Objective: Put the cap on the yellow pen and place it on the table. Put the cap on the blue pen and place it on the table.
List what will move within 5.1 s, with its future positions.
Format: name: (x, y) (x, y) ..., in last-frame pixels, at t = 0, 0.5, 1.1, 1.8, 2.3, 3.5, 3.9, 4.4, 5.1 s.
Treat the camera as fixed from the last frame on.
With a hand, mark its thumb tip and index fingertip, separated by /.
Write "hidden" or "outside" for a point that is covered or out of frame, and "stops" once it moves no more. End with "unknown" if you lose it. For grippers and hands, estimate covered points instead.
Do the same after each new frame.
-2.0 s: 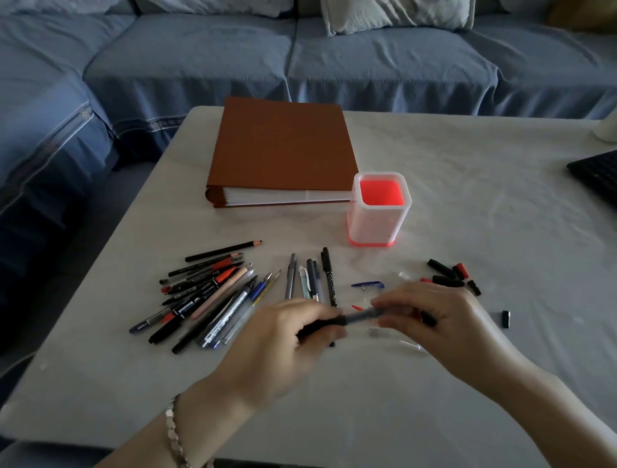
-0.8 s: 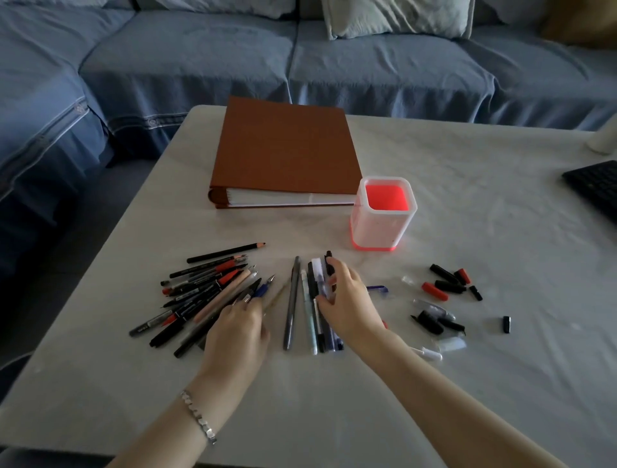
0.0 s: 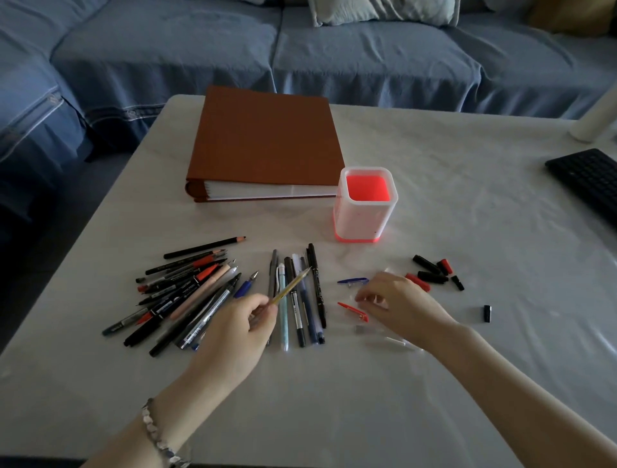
yellow pen: (276, 299) (290, 308) (327, 309) (323, 312) (323, 315) (304, 283) (273, 290) stops
clear pen cap: (408, 296) (408, 296) (408, 296) (411, 291) (377, 293) (338, 239) (280, 263) stops
blue pen: (234, 298) (234, 298) (234, 298) (234, 298) (234, 298) (230, 300) (239, 310) (258, 298) (267, 301)
pen cap with blue clip: (354, 281) (354, 281) (354, 281) (354, 281) (354, 281) hidden hidden (353, 278) (356, 258)
left hand: (275, 300)/(276, 315) (286, 311)/(288, 325) (313, 313)/(314, 327) (312, 318)/(319, 326) (314, 326)/(324, 324) (223, 339)/(228, 322) (240, 331)/(243, 320) (260, 299)/(269, 291) (270, 304)/(280, 299)
right hand: (359, 298)/(354, 297) (383, 296)/(383, 298) (429, 310)/(433, 311) (422, 289)/(412, 287) (383, 280)/(370, 288) (323, 246)/(323, 250) (330, 276)/(327, 255) (353, 276)/(354, 273) (366, 256)/(359, 256)

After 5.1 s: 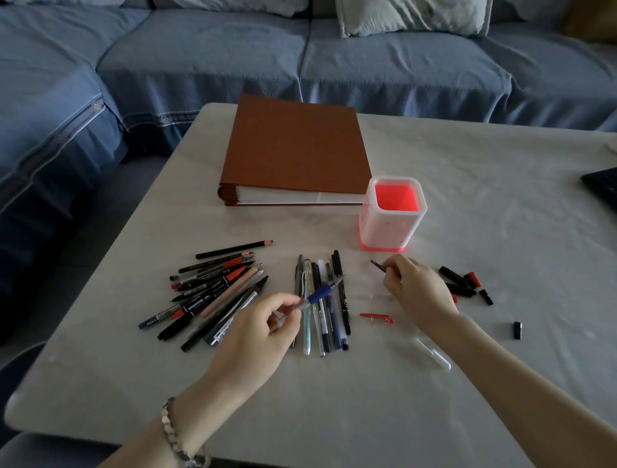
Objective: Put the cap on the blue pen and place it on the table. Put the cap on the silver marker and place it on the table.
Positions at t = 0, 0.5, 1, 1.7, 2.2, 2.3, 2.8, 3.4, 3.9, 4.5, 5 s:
blue pen: (302, 305) (322, 313) (334, 327) (358, 306) (331, 305) stops
pen cap with blue clip: (383, 267) (379, 287) (377, 307) (375, 262) (336, 268) stops
silver marker: (234, 313) (234, 313) (234, 313) (247, 302) (282, 299) (294, 303) (319, 315) (334, 328) (356, 321) (310, 298) (279, 317)
black marker cap with clip: (435, 322) (435, 322) (435, 322) (435, 322) (432, 319) (432, 319) (406, 297) (379, 306) (383, 311) (347, 264) (288, 280)
black fine-tip pen: (213, 321) (213, 321) (213, 321) (213, 321) (213, 321) (213, 321) (213, 321) (213, 321) (213, 321) (221, 316) (229, 311)
left hand: (299, 308)/(309, 304) (315, 319)/(331, 310) (336, 331)/(338, 333) (240, 345)/(239, 327) (284, 302)/(282, 290) (301, 303)/(299, 296) (327, 321)/(333, 316) (349, 341)/(354, 315) (357, 323)/(351, 329) (223, 323)/(223, 310) (230, 315)/(233, 309)
right hand: (392, 265)/(384, 265) (385, 273)/(373, 278) (370, 305)/(358, 309) (363, 257)/(357, 269) (409, 301)/(406, 288) (431, 312)/(435, 301) (415, 287)/(398, 295) (391, 291)/(373, 297) (390, 288)/(395, 316) (328, 256)/(327, 279) (283, 274)/(284, 259)

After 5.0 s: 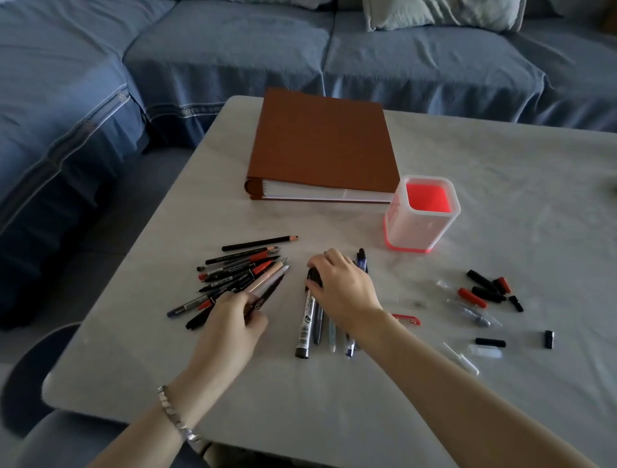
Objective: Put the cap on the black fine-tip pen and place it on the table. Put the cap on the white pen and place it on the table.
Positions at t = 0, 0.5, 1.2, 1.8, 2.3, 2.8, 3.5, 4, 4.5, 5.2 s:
silver marker: (308, 314) (320, 300) stops
black fine-tip pen: (256, 305) (343, 300) (356, 307) (354, 306) (364, 312) (374, 314) (363, 293) (354, 308) stops
slim black pen cap: (490, 343) (490, 343) (501, 338) (456, 285) (427, 277) (412, 296) (378, 253) (354, 273) stops
white pen: (267, 284) (267, 284) (267, 284) (267, 284) (267, 284) (267, 284) (264, 285) (259, 297) (308, 287) (361, 305)
white pen cap: (464, 360) (464, 360) (464, 360) (464, 360) (464, 360) (464, 360) (464, 360) (464, 360) (464, 360) (479, 327)
left hand: (257, 308)/(259, 302) (340, 301)/(348, 309) (350, 310)/(359, 318) (350, 311)/(364, 311) (364, 319)/(377, 318) (368, 318)/(383, 327) (253, 316)/(254, 306) (236, 342)/(244, 318) (294, 301)/(300, 286) (352, 311)/(357, 317)
right hand: (310, 270)/(310, 255) (497, 290)/(480, 289) (494, 339)/(486, 335) (438, 287)/(448, 274) (419, 279)/(431, 266) (410, 298)/(421, 295) (365, 263)/(378, 234) (370, 305)/(364, 284) (481, 351)/(459, 338) (448, 315)/(447, 313)

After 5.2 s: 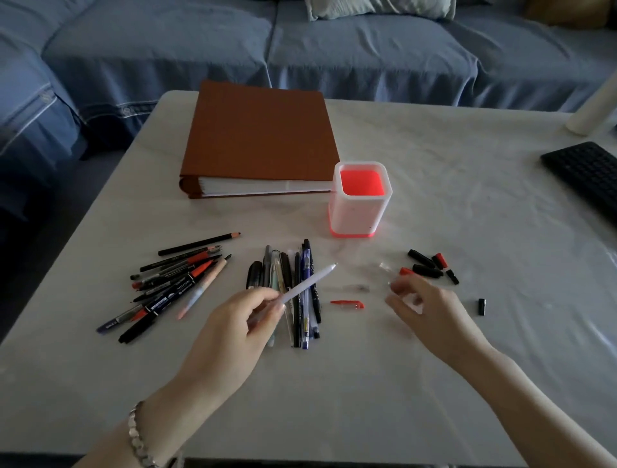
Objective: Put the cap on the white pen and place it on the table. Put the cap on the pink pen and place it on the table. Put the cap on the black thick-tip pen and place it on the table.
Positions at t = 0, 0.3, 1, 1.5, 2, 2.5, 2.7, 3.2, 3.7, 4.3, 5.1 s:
white pen: (288, 295) (282, 308) (295, 328) (303, 289) (265, 292) stops
white pen cap: (410, 303) (365, 269) (332, 316) (328, 243) (262, 260) stops
pink pen: (203, 288) (203, 288) (203, 288) (201, 283) (213, 284) (274, 298) (275, 307) (276, 308) (295, 315) (276, 299) (286, 294)
clear cap with gray tip: (412, 293) (412, 293) (412, 293) (412, 293) (412, 293) (412, 289) (408, 280) (343, 293) (336, 306) (316, 288) (295, 259)
left hand: (284, 302)/(291, 308) (290, 312)/(301, 304) (287, 323)/(283, 341) (204, 316)/(211, 280) (204, 302)/(208, 278) (273, 300)/(285, 288) (275, 311)/(284, 309) (278, 315)/(289, 305) (298, 318)/(302, 305) (275, 303)/(284, 303) (169, 342)/(169, 323)
right hand: (386, 295)/(385, 293) (365, 268)/(357, 266) (328, 315)/(317, 316) (315, 251)/(306, 248) (328, 281)/(335, 247) (409, 284)/(409, 284) (402, 280)/(402, 277) (354, 277)/(342, 286) (318, 305)/(315, 305) (290, 293)/(292, 291) (279, 272)/(292, 245)

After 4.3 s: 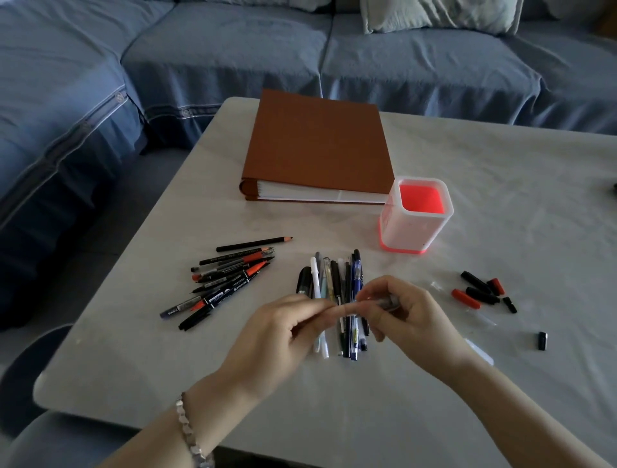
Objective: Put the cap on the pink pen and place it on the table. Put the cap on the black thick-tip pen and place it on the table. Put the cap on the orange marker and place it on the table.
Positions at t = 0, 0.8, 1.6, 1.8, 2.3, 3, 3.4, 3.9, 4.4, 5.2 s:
clear cap with gray tip: (384, 303) (348, 269) stops
black thick-tip pen: (211, 305) (221, 300) (355, 308) (359, 311) (372, 315) (398, 326) (399, 332) (363, 306) (339, 291) (328, 285)
small black pen cap: hidden hidden (514, 304) (512, 303) (447, 301) (440, 323) (438, 327) (411, 309) (361, 329) hidden
orange twin-tip marker: (230, 286) (230, 286) (230, 286) (230, 286) (230, 286) (230, 286) (230, 286) (230, 286) (253, 306) (327, 303)
left hand: (342, 312)/(345, 313) (222, 336)/(223, 317) (351, 310)/(355, 308) (352, 317)/(357, 314) (366, 329)/(373, 319) (372, 332)/(376, 329) (372, 331)/(384, 353) (316, 318)/(315, 302) (246, 316)/(250, 306) (321, 304)/(326, 288)
right hand: (351, 303)/(355, 302) (331, 280)/(345, 255) (508, 300)/(506, 296) (507, 301)/(500, 300) (426, 306)/(425, 300) (422, 325)/(409, 315) (417, 328)/(405, 324) (391, 312)/(390, 310) (348, 321)/(343, 311) (462, 287)/(461, 286)

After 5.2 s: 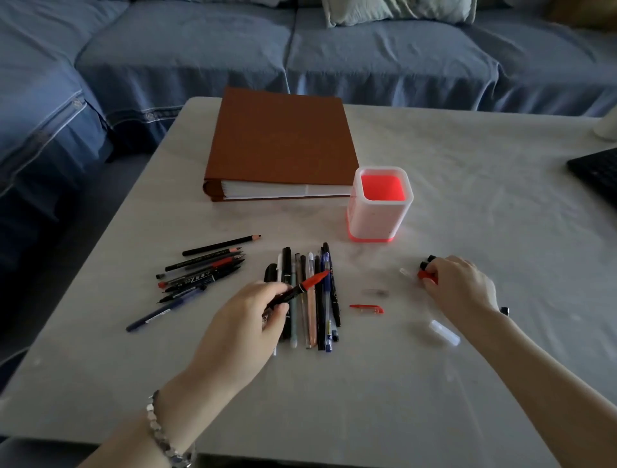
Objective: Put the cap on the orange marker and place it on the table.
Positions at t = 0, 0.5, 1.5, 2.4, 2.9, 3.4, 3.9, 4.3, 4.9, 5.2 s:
orange twin-tip marker: (282, 298) (304, 297) (344, 306) (319, 287) (306, 289) (324, 309) (336, 310) (340, 310) (340, 278) (325, 282)
long orange marker cap: (427, 276) (378, 278) (378, 304) (283, 291) (260, 294) (282, 321) (289, 323) (304, 289) (318, 257) (315, 254)
short orange marker cap: (461, 266) (461, 266) (461, 266) (415, 264) (372, 285) (373, 295) (388, 296) (383, 303) (369, 303) hidden
dark blue gel pen: (166, 309) (166, 309) (166, 309) (166, 309) (166, 309) (166, 309) (166, 309) (166, 309) (179, 297) (187, 311)
left hand: (286, 299)/(291, 283) (304, 303)/(317, 285) (349, 301)/(354, 297) (313, 296)/(303, 290) (300, 298)/(291, 291) (318, 321)/(327, 313) (329, 322)/(332, 318) (318, 314)/(322, 327) (183, 315)/(181, 293) (172, 328)/(178, 319)
right hand: (429, 271)/(428, 270) (369, 280)/(358, 276) (360, 309)/(350, 300) (407, 270)/(395, 263) (367, 287)/(365, 281) (372, 287)/(365, 295) (398, 254)/(401, 314) (394, 269)/(401, 317) (353, 292)/(340, 280) (331, 287)/(321, 282)

